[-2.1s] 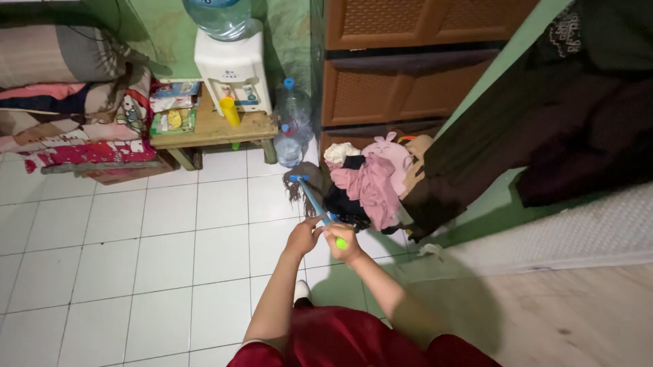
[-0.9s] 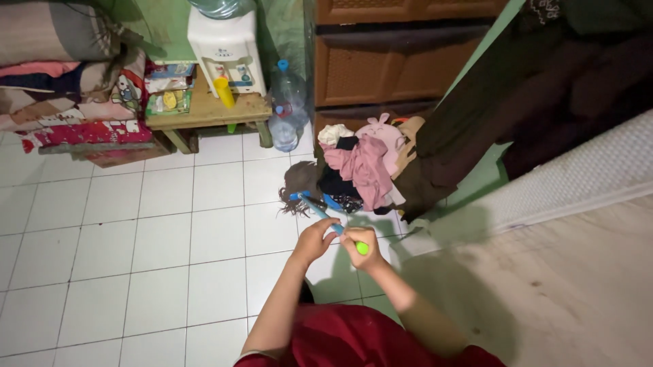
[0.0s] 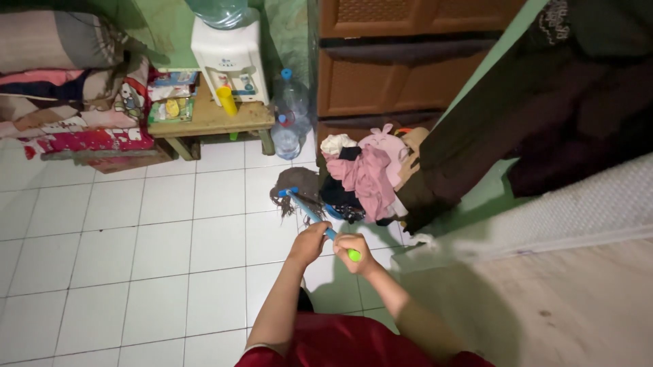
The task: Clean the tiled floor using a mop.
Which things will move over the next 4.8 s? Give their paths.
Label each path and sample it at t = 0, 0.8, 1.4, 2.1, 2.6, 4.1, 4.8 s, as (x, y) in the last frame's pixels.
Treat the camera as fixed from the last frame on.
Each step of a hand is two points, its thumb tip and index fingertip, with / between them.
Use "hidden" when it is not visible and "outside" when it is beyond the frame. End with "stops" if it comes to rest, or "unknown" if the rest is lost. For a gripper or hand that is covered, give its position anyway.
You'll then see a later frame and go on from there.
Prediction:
string mop with blue handle and green tip: (301, 203) (298, 186) (299, 199) (296, 227) (288, 216) (258, 171) (259, 187)
left hand: (329, 235)/(329, 225) (317, 215)/(318, 205) (326, 228)/(327, 218) (326, 250)/(325, 238) (324, 240)/(323, 229) (283, 201)/(287, 189) (288, 215)/(291, 205)
right hand: (335, 248)/(341, 252) (320, 220)/(323, 224) (330, 235)/(333, 237) (329, 254)/(335, 260) (331, 244)/(341, 251) (283, 203)/(285, 206) (287, 219)/(293, 222)

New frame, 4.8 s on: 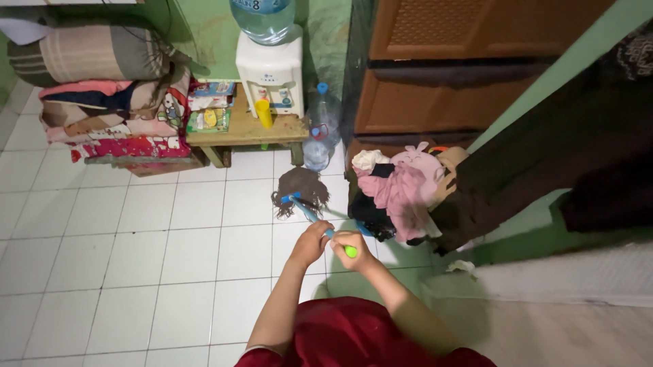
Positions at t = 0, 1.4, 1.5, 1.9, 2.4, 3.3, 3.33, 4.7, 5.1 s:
string mop with blue handle and green tip: (303, 208) (312, 219) (308, 214) (286, 194) (263, 179) (263, 180) (263, 182) (278, 227) (267, 214)
left hand: (329, 237)/(332, 227) (344, 246)/(347, 235) (339, 240)/(342, 229) (316, 220)/(320, 209) (289, 208)/(293, 199) (289, 214)/(293, 205) (290, 215)/(294, 205) (311, 252)/(314, 242) (298, 245)/(301, 234)
right hand: (332, 244)/(338, 248) (354, 254)/(360, 259) (349, 245)/(354, 251) (321, 220)/(326, 226) (287, 209)/(290, 212) (287, 216)/(289, 220) (287, 217)/(290, 221) (314, 262)/(321, 268) (298, 257)/(306, 260)

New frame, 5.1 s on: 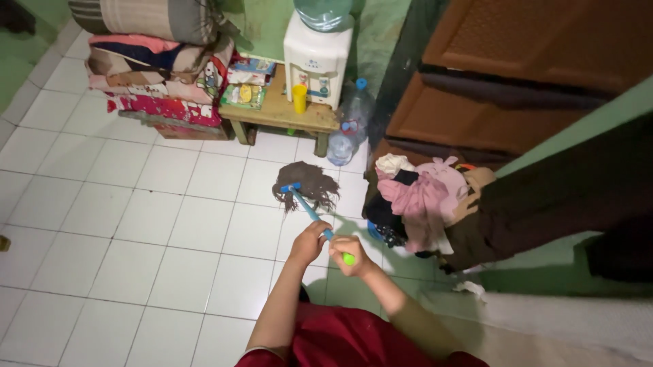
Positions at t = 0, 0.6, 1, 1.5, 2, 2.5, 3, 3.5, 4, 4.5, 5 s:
string mop with blue handle and green tip: (303, 202) (284, 163) (276, 146) (270, 141) (280, 152) (289, 165) (282, 152) (275, 141) (271, 135) (272, 137) (279, 149)
left hand: (326, 237)/(331, 227) (304, 197)/(307, 185) (280, 188)/(282, 181) (272, 199)/(275, 194) (282, 202)/(286, 196) (289, 195)/(293, 189) (287, 187)/(290, 182) (279, 180)/(282, 175) (277, 177)/(280, 172) (275, 180)/(278, 174) (280, 188)/(282, 183)
right hand: (330, 250)/(337, 255) (310, 198)/(310, 201) (293, 184)/(298, 188) (288, 187)/(287, 187) (302, 180)/(301, 184) (310, 175)/(317, 186) (313, 175)/(318, 183) (299, 167)/(304, 172) (294, 162)/(295, 168) (294, 166)/(292, 165) (314, 192)/(312, 193)

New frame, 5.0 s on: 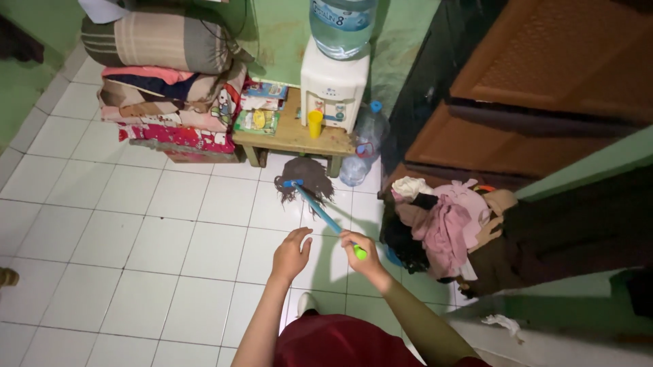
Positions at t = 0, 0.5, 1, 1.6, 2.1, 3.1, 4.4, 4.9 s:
string mop with blue handle and green tip: (308, 197) (309, 215) (298, 205) (287, 204) (285, 209) (285, 206) (276, 211) (276, 203)
left hand: (309, 239)/(311, 231) (313, 243)/(314, 233) (303, 243)/(303, 235) (286, 245)/(287, 235) (279, 248)/(279, 239) (286, 258)/(287, 249) (283, 258)/(283, 251) (281, 260)/(281, 252)
right hand: (346, 242)/(343, 243) (344, 258)/(343, 260) (331, 244)/(325, 242) (296, 245)/(296, 237) (309, 244)/(301, 253) (321, 257)/(321, 256) (307, 257)/(307, 255) (309, 253)/(309, 250)

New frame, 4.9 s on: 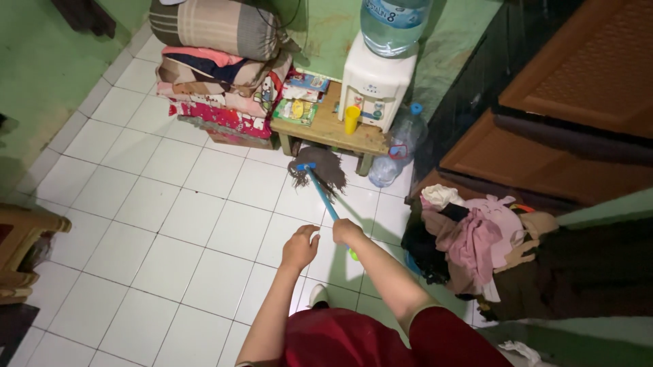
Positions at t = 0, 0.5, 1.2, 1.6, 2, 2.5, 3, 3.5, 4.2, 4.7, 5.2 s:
string mop with blue handle and green tip: (316, 183) (319, 196) (321, 221) (314, 218) (309, 209) (307, 200) (307, 202) (314, 216) (307, 227) (295, 240) (282, 249)
left hand: (318, 235)/(318, 229) (322, 246)/(324, 239) (331, 256)/(332, 249) (331, 258)/(331, 250) (323, 248)/(323, 241) (318, 239)/(318, 233) (322, 249)/(321, 241) (330, 272)/(331, 263) (326, 277)/(327, 268) (292, 300)/(295, 291) (268, 322)/(273, 311)
right hand: (342, 236)/(341, 233) (351, 258)/(350, 257) (378, 283)/(377, 283) (361, 277)/(362, 276) (349, 255)/(347, 255) (342, 243)/(341, 242) (344, 251)/(344, 251) (351, 271)/(351, 269) (344, 284)/(344, 282) (321, 301)/(324, 298) (301, 316)/(303, 314)

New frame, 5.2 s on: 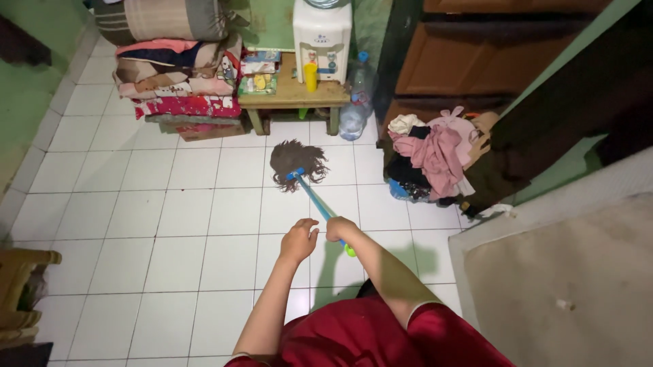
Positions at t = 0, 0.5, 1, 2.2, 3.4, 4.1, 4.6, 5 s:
string mop with blue handle and green tip: (305, 187) (299, 200) (306, 210) (304, 256) (256, 209) (241, 185) (247, 173) (252, 169)
left hand: (316, 230)/(317, 224) (304, 246)/(304, 239) (312, 254)/(312, 247) (330, 303)/(327, 294) (266, 245)/(264, 238) (242, 217)/(241, 212) (255, 201)/(252, 197) (264, 195)/(261, 192)
right hand: (337, 236)/(337, 236) (321, 246)/(323, 246) (337, 254)/(338, 255) (348, 298)/(350, 295) (299, 243)/(298, 244) (274, 214)/(275, 216) (280, 202)/(282, 203) (285, 192)/(287, 191)

